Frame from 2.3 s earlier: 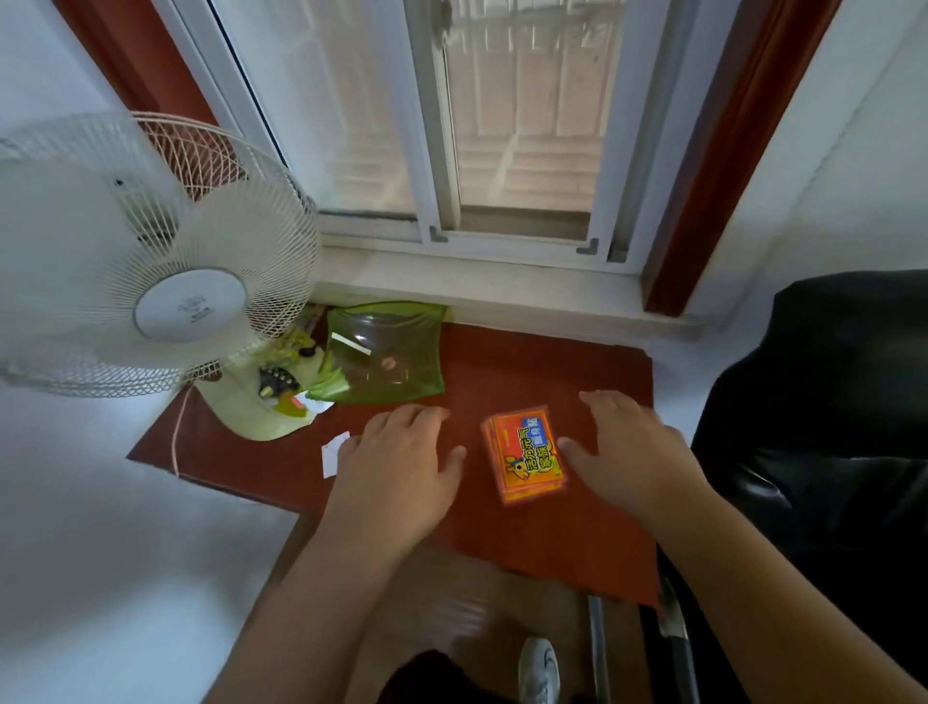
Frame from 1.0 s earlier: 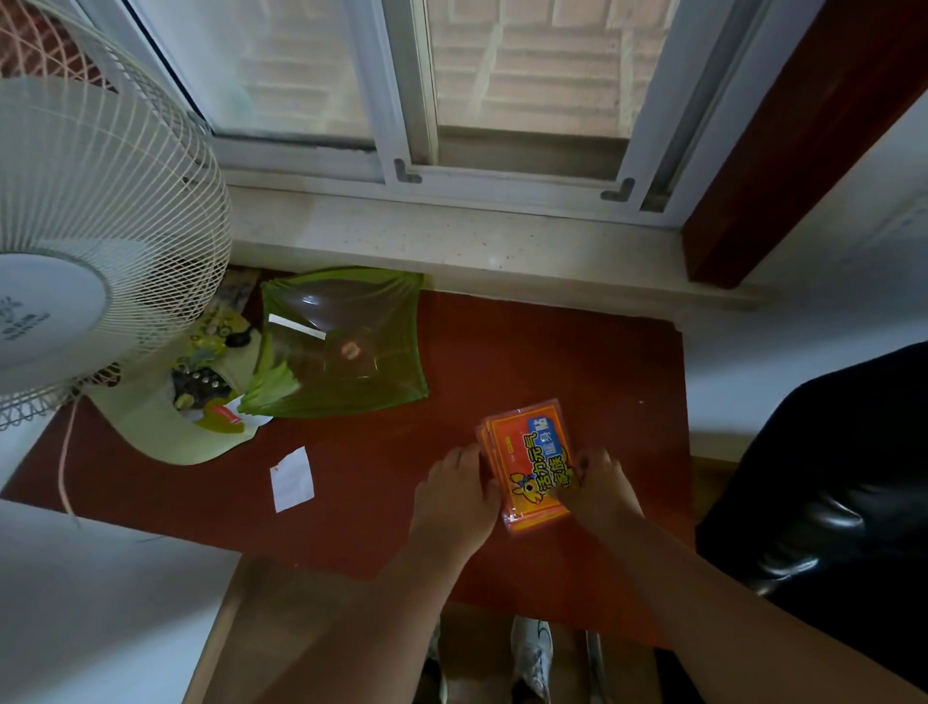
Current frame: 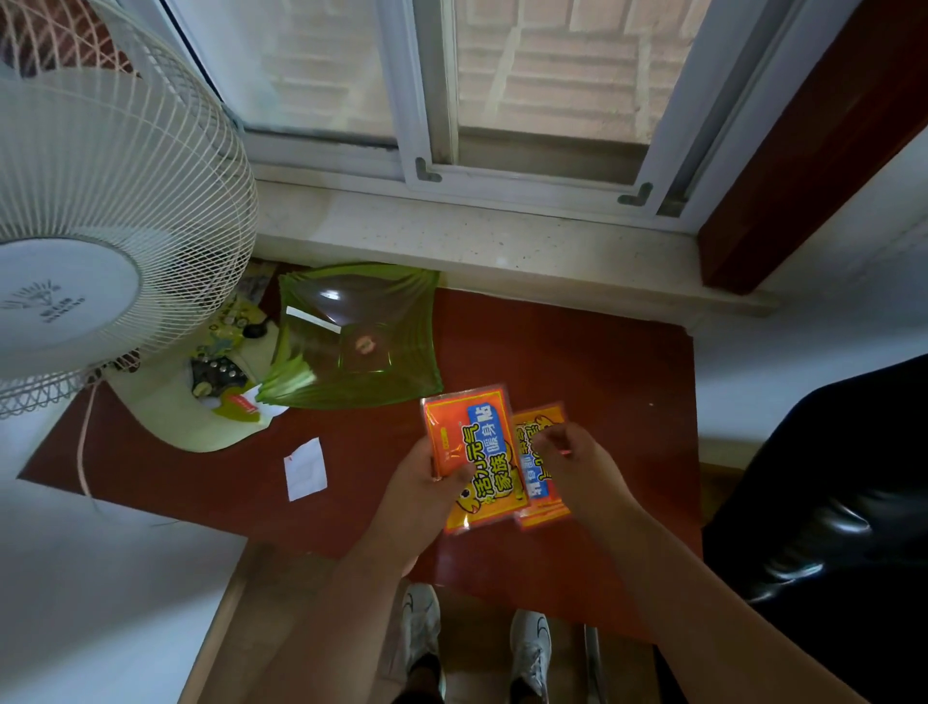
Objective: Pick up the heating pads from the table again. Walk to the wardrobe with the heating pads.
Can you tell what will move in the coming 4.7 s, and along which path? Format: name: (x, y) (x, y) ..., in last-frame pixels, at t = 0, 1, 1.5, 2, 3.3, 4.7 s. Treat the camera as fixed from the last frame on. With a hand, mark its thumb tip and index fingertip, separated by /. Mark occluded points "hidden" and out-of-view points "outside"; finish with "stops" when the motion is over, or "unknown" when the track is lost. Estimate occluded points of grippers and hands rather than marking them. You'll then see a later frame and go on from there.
orange heating pad packet: (476, 457) (453, 438) (481, 374) (460, 313) hidden hidden
orange heating pad packet: (539, 462) (556, 457) (662, 367) (689, 334) hidden hidden
left hand: (474, 467)/(470, 439) (445, 443)/(444, 408) (482, 389)/(458, 325) (435, 314)/(444, 269) unknown
right hand: (535, 438)/(535, 441) (581, 458)/(578, 456) (669, 398)/(691, 364) (692, 367)/(727, 319) unknown

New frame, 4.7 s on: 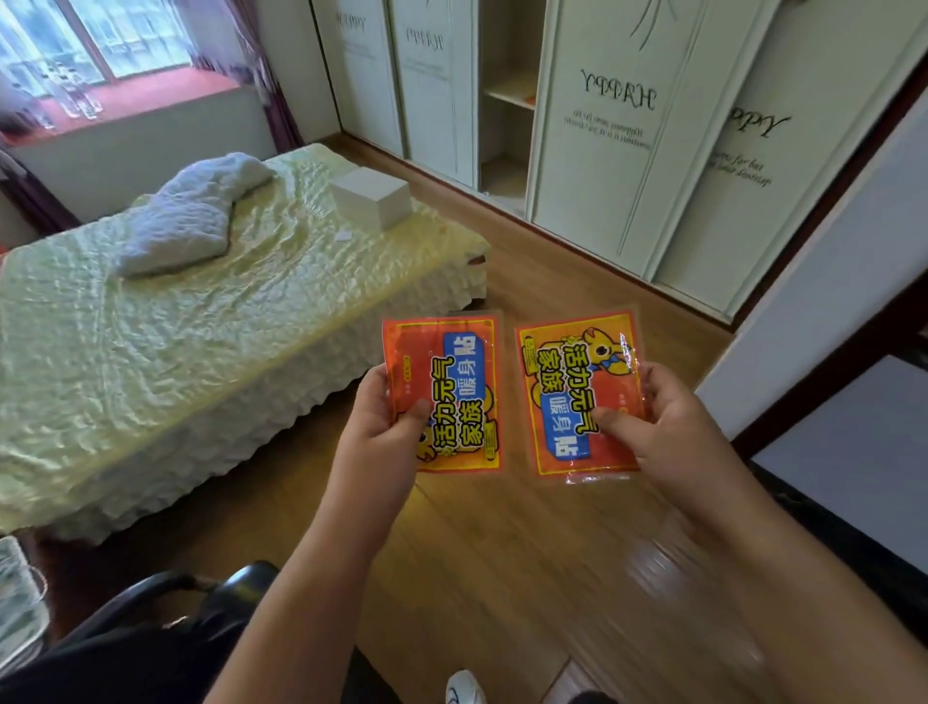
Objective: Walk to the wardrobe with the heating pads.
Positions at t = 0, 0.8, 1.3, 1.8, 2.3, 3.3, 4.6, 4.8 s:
orange heating pad packet: (442, 392) (467, 266) (508, 211) (496, 153) (480, 124) (551, 74) (523, 45) (530, 32)
orange heating pad packet: (583, 395) (561, 267) (587, 221) (571, 173) (554, 139) (601, 93) (571, 51) (574, 42)
left hand: (424, 403)/(425, 367) (454, 272)/(456, 250) (497, 217)/(500, 197) (486, 159)/(492, 140) (471, 129)/(476, 112) (544, 76)/(547, 64) (521, 49)/(520, 37) (528, 38)/(527, 24)
right hand: (593, 405)/(603, 379) (568, 276)/(574, 256) (592, 226)/(596, 210) (571, 174)/(579, 166) (553, 138)/(563, 132) (604, 93)/(609, 88) (572, 51)/(576, 46) (576, 42)/(579, 37)

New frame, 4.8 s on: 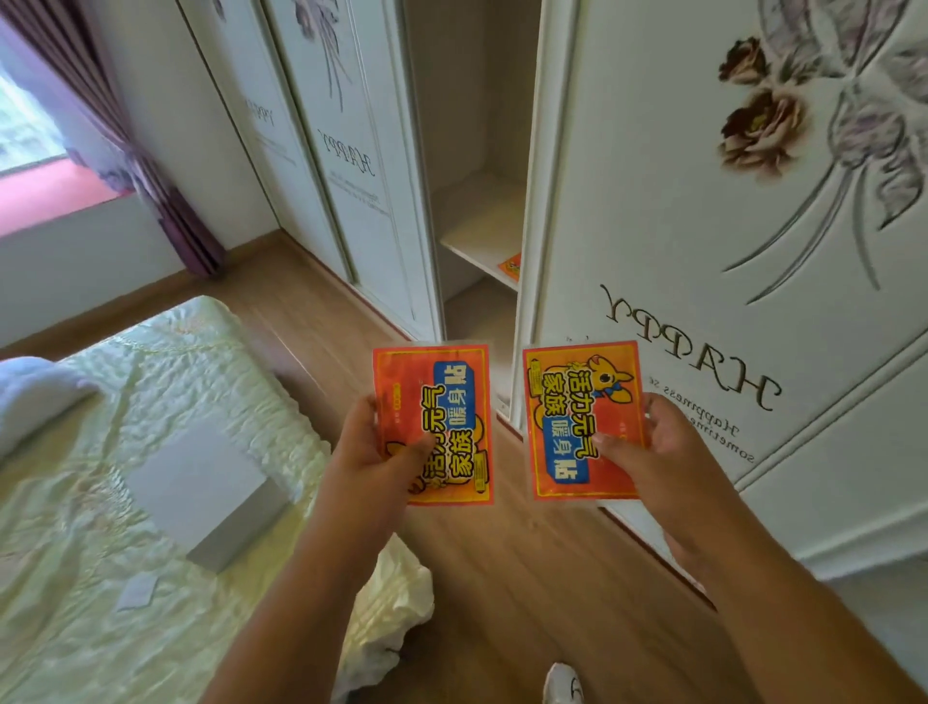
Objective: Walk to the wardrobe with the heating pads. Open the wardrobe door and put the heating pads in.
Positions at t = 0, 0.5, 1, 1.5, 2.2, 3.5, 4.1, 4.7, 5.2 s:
orange heating pad packet: (434, 424) (462, 359) (441, 262) (364, 230) (347, 175) (433, 155) (460, 139) (463, 123) (472, 149)
orange heating pad packet: (586, 421) (573, 346) (534, 273) (454, 226) (413, 160) (468, 161) (495, 133) (485, 130) (484, 136)
left hand: (428, 440)/(420, 401) (461, 371)/(444, 344) (440, 272)/(429, 251) (364, 238)/(355, 221) (347, 181)/(337, 171) (428, 159)/(431, 149) (456, 145)/(459, 134) (458, 121)/(468, 120) (465, 144)/(475, 144)
right hand: (590, 426)/(601, 405) (580, 348)/(582, 329) (540, 277)/(542, 262) (458, 226)/(462, 213) (418, 163)/(418, 153) (466, 165)/(473, 157) (495, 139)/(500, 128) (483, 135)/(489, 127) (471, 139)/(482, 136)

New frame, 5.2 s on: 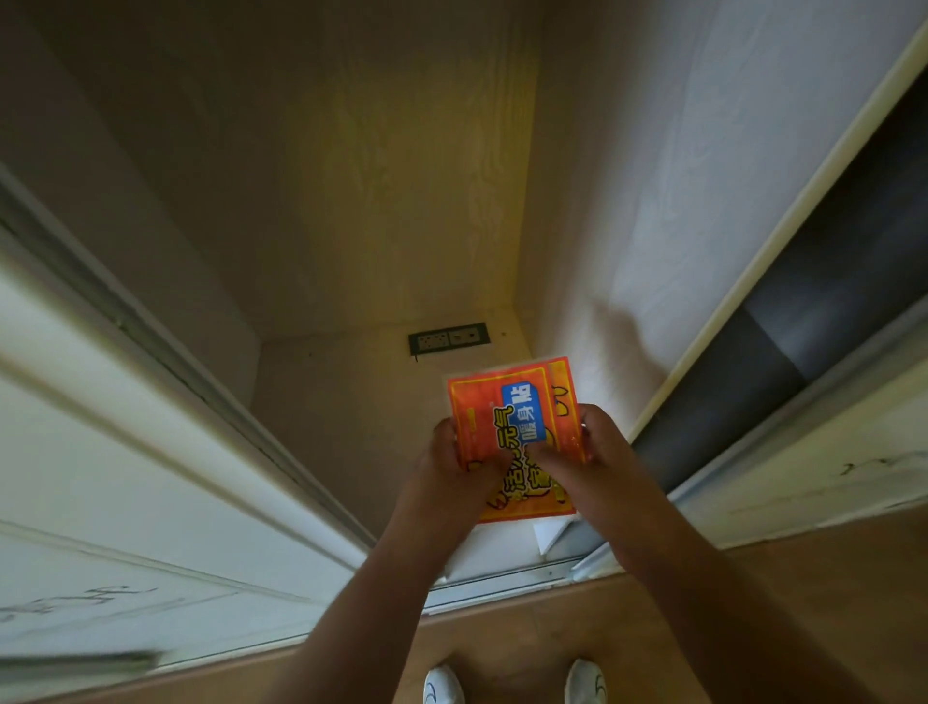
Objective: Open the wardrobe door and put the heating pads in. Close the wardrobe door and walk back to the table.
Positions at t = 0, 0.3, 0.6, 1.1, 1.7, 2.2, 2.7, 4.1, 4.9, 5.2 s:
orange heating pad packet: (505, 443) (532, 441) (538, 446) (531, 451) (529, 465) (538, 449) (542, 453) (542, 453) hidden hidden
left hand: (505, 455)/(491, 427) (527, 446)/(503, 432) (511, 491)/(505, 451) (512, 493)/(497, 456) (512, 489)/(502, 463) (533, 467)/(521, 452) (513, 426)/(494, 403) outside outside outside
right hand: (527, 444)/(542, 420) (552, 451)/(548, 426) (559, 457)/(553, 426) (562, 465)/(562, 433) (569, 478)/(569, 443) (580, 468)/(576, 437) (573, 438)/(574, 405) outside unknown

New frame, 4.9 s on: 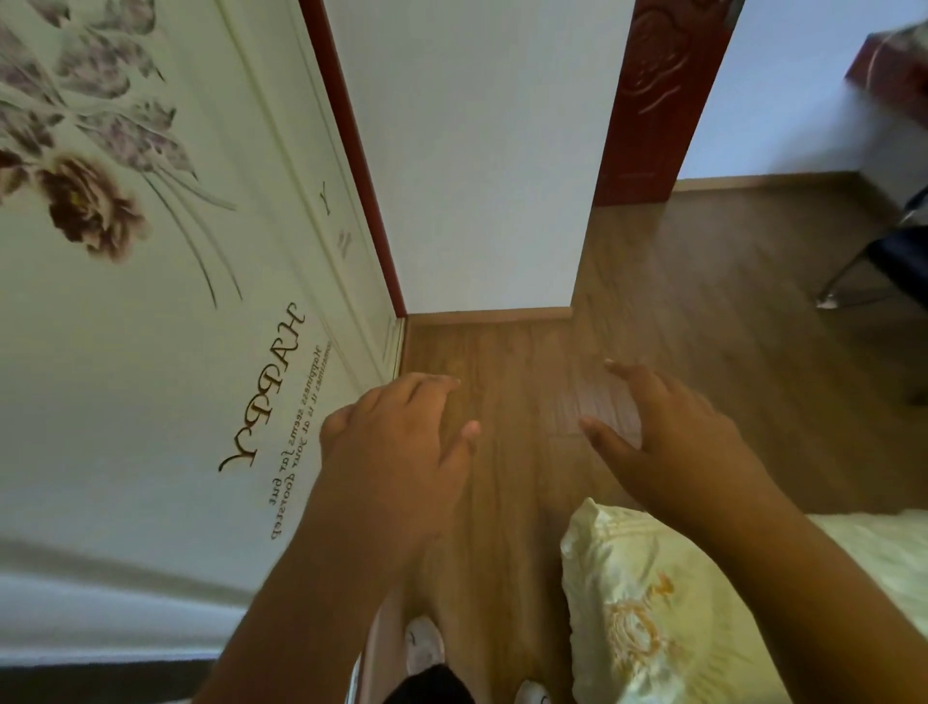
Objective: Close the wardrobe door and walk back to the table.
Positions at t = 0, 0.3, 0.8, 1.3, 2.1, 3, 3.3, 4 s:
left hand: (475, 414)/(457, 370) (481, 316)/(468, 286) (476, 210)/(475, 196) (547, 149)/(543, 137) (701, 50)/(702, 43) (732, 33)/(742, 28) (795, 12)/(802, 8) (847, 10)/(851, 10)
right hand: (577, 417)/(604, 357) (568, 334)/(601, 293) (533, 235)/(570, 209) (592, 165)/(624, 145) (734, 75)/(781, 51) (764, 54)/(808, 41) (832, 34)/(875, 19) (889, 25)/(927, 12)

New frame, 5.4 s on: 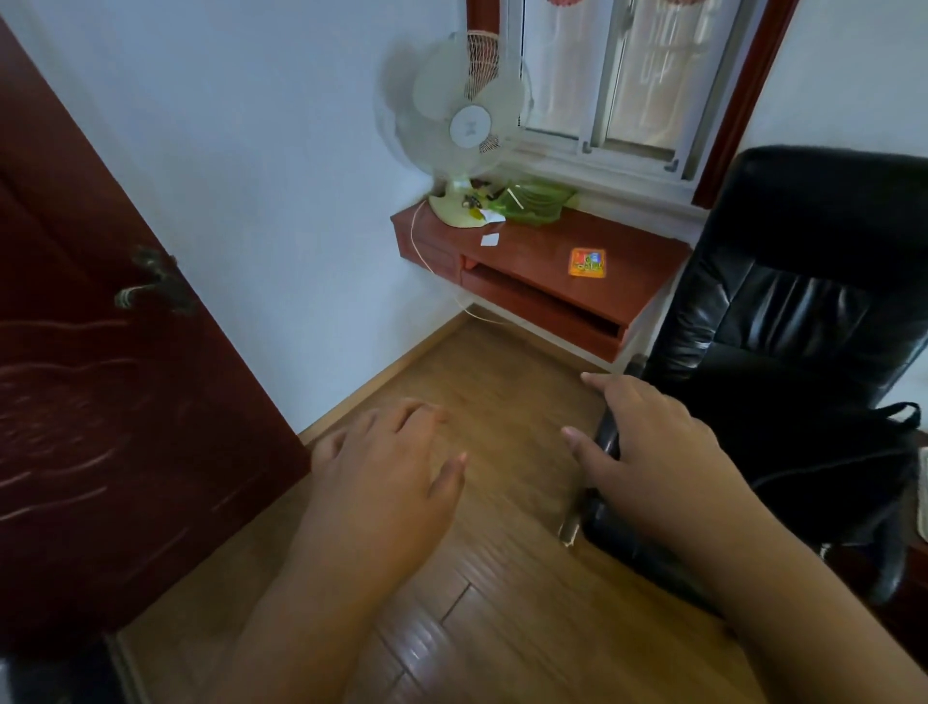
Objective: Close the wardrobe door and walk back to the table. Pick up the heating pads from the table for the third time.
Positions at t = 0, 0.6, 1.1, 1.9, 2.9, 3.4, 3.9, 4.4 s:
left hand: (464, 438)/(452, 395) (473, 298)/(468, 277) (438, 237)/(440, 224) (492, 169)/(491, 160) (539, 152)/(546, 146) (547, 174)/(551, 168) (557, 223)/(559, 222) (559, 250)/(561, 248)
right hand: (559, 424)/(585, 361) (551, 305)/(578, 270) (499, 243)/(526, 221) (539, 183)/(560, 170) (576, 167)/(601, 163) (586, 194)/(607, 195) (588, 250)/(607, 253) (589, 270)/(610, 271)

